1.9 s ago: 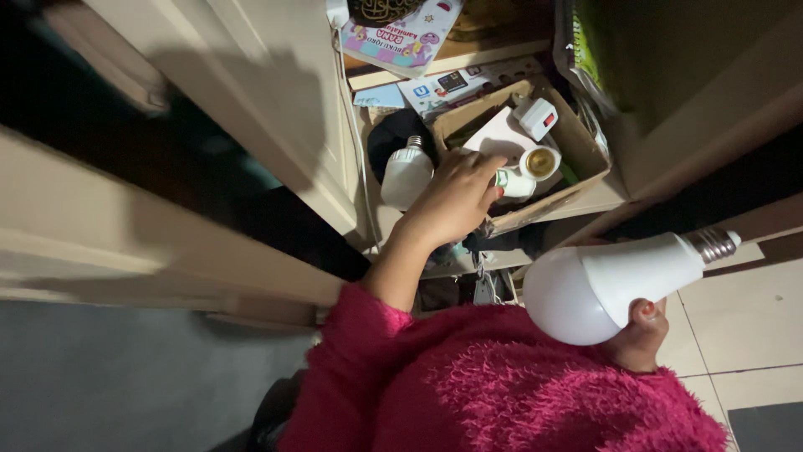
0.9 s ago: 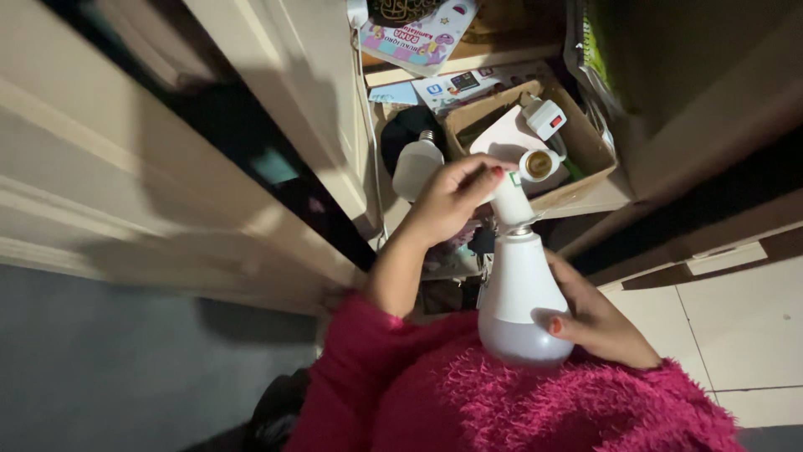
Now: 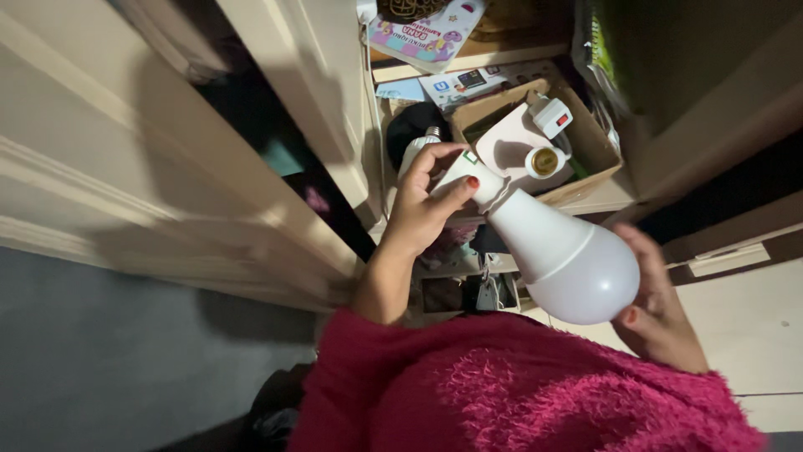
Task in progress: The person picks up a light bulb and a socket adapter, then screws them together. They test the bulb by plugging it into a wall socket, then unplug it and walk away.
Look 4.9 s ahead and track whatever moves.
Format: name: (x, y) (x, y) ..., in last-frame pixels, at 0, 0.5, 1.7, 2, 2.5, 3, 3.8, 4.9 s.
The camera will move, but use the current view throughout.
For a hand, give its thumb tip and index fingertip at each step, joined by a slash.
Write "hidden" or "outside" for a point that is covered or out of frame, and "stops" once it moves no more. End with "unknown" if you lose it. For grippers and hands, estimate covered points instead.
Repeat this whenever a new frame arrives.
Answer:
large white LED bulb: (565, 257) (599, 231) (584, 226) (580, 222) (586, 218) (585, 219) (573, 220) (580, 238)
white plug-in socket adapter with green label: (474, 180) (474, 176) (468, 173) (467, 172) (467, 168) (472, 168) (467, 166) (486, 167)
left hand: (475, 180)/(467, 150) (472, 184)/(462, 150) (468, 177)/(455, 149) (466, 174)/(454, 145) (463, 170)/(453, 142) (467, 167)/(456, 142) (462, 163)/(455, 143) (473, 170)/(472, 141)
right hand: (632, 304)/(618, 233) (648, 287)/(654, 208) (640, 282)/(646, 221) (629, 277)/(645, 207) (657, 249)/(612, 235) (646, 245)/(632, 206) (624, 256)/(624, 217) (680, 260)/(594, 223)

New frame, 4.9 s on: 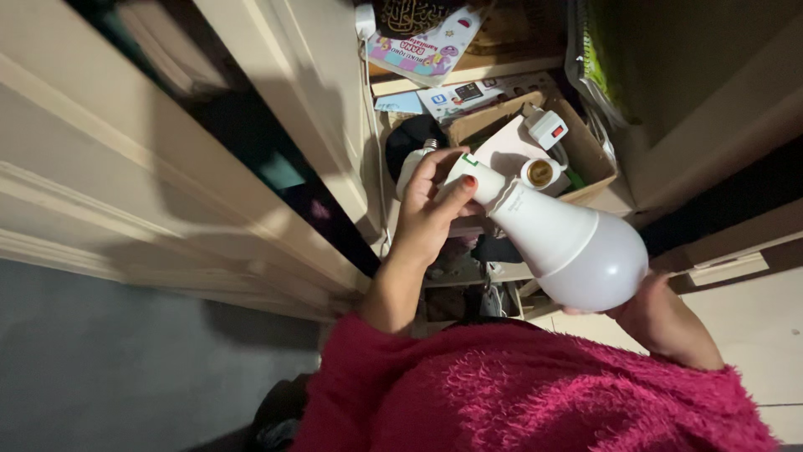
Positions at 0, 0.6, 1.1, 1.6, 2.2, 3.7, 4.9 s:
large white LED bulb: (575, 249) (569, 252) (572, 257) (573, 256) (576, 195) (525, 141) (548, 148)
white plug-in socket adapter with green label: (479, 180) (477, 180) (483, 189) (497, 170) (559, 61) (535, 20) (572, 20)
left hand: (467, 182)/(466, 154) (466, 179)/(463, 152) (472, 193)/(472, 157) (438, 185)/(469, 139) (525, 202)/(524, 154) (515, 162)/(497, 101) (536, 175)/(508, 122)
right hand: (672, 270)/(589, 233) (642, 287)/(614, 215) (643, 288)/(584, 246) (639, 284)/(588, 259) (603, 262)/(583, 192) (542, 175)/(559, 114) (593, 173)/(566, 125)

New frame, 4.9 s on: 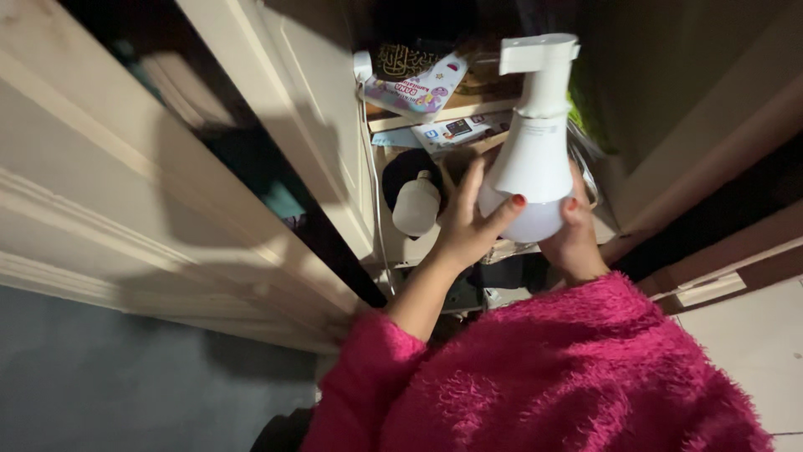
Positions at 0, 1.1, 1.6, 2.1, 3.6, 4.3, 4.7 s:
large white LED bulb: (529, 180) (548, 274) (546, 250) (564, 236) (544, 244) (543, 252) (558, 255)
white plug-in socket adapter with green label: (543, 69) (566, 144) (516, 151) (442, 202) (454, 181) (461, 177) (471, 183)
left hand: (519, 203)/(493, 156) (556, 238)/(537, 184) (544, 239)/(528, 189) (509, 258)/(510, 186) (479, 190)/(486, 187) (477, 181)/(494, 186) (485, 179)/(503, 185)
right hand: (570, 201)/(546, 158) (614, 289)/(544, 246) (537, 301)/(591, 218) (550, 288)/(645, 220) (627, 251)/(536, 241) (602, 264)/(561, 233) (620, 263)/(577, 231)

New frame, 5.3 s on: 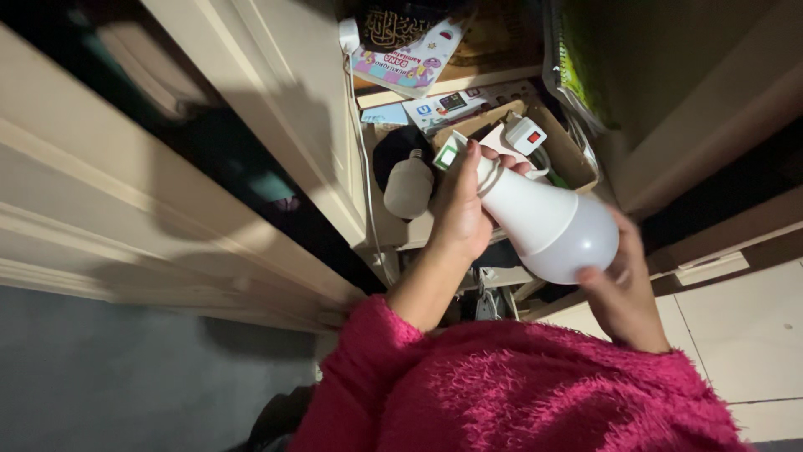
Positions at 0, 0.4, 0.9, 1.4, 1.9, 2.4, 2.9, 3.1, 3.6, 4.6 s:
large white LED bulb: (555, 227) (555, 227) (569, 225) (628, 216) (635, 222) (632, 224) (632, 224) (622, 229) (589, 236) (570, 237)
white plug-in socket adapter with green label: (459, 158) (462, 156) (449, 149) (471, 130) hidden hidden hidden hidden hidden hidden
flexible-neck bulb socket with red switch: (527, 142) (527, 142) (527, 142) (527, 142) (527, 142) (528, 140) (522, 128) (492, 92) (487, 111) (459, 131)
left hand: (469, 147)/(489, 158) (472, 147)/(493, 157) (452, 135)/(482, 146) (496, 147)/(459, 135) (503, 155)/(469, 122) (519, 192)/(517, 192) (515, 158)/(510, 139) (450, 104)/(479, 100) (463, 140)/(499, 106) (477, 153)/(483, 122)
right hand: (576, 268)/(596, 203) (576, 259)/(587, 208) (565, 278)/(636, 210) (623, 272)/(682, 218) (628, 274)/(686, 227) (628, 281)/(685, 226) (629, 282)/(683, 228) (615, 291)/(677, 228) (568, 298)/(663, 231) (640, 287)/(608, 243)

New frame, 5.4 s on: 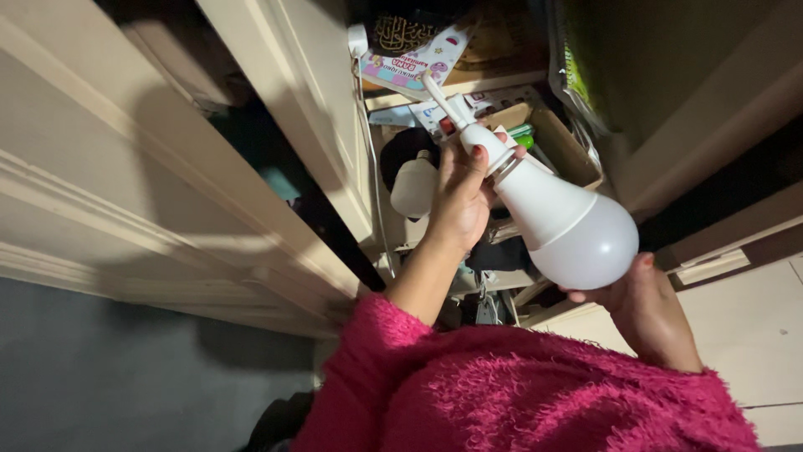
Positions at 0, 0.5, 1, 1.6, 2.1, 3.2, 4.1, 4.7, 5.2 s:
large white LED bulb: (570, 227) (562, 226) (562, 220) (561, 218) (553, 217) (576, 160) (564, 150) stops
white plug-in socket adapter with green label: hidden hidden hidden hidden hidden (499, 198) (522, 183) (536, 215) (532, 215)
flexible-neck bulb socket with red switch: (465, 124) (458, 127) (458, 127) (458, 126) (453, 126) (506, 85) (493, 97) stops
small ribbed white LED bulb: (414, 186) (414, 186) (414, 186) (414, 186) (414, 186) (414, 186) (414, 186) (419, 179) (437, 179)
left hand: (475, 149)/(479, 131) (472, 148)/(473, 127) (473, 148)/(474, 131) (470, 146)/(473, 126) (465, 145)/(467, 126) (502, 206)/(488, 186) (504, 189)/(488, 183) (442, 189)/(390, 158) (432, 193)/(418, 166)
right hand: (643, 247)/(583, 243) (638, 260)/(607, 221) (605, 261)/(611, 220) (643, 237)/(575, 238) (593, 266)/(610, 219) (575, 209)/(631, 167) (569, 207)/(608, 167) (541, 225)/(542, 196) (542, 228)/(541, 194)

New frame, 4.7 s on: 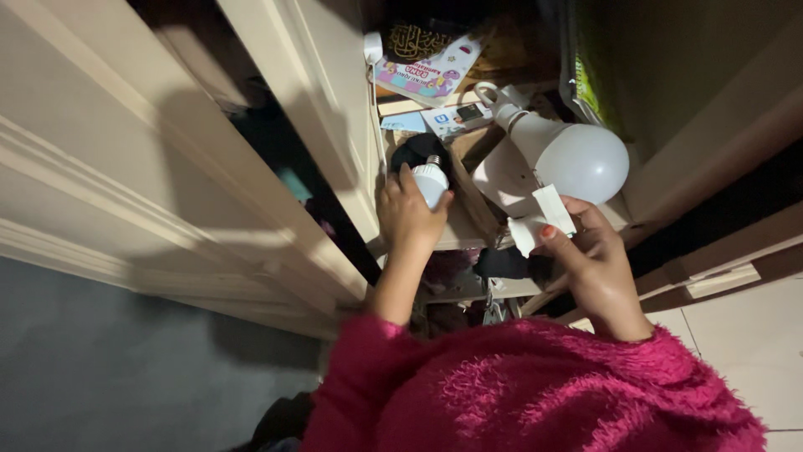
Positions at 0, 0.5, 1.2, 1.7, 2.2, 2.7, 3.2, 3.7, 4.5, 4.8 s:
white plug-in socket adapter with green label: (541, 221) (536, 221) (575, 220) (581, 242) (588, 256) (612, 339) outside outside outside outside
small ribbed white LED bulb: (428, 183) (445, 183) (485, 241) (487, 249) (500, 252) (526, 297) (678, 402) outside outside outside
left hand: (450, 193)/(401, 162) (440, 196)/(427, 170) (474, 254)/(490, 209) (484, 258)/(499, 217) (490, 264)/(515, 224) (514, 303)/(551, 276) (670, 385)/(689, 379) outside outside outside
right hand: (545, 231)/(547, 203) (546, 234)/(546, 200) (576, 241)/(574, 193) (575, 264)/(586, 224) (611, 272)/(647, 202) (636, 343)/(623, 343) outside outside outside outside

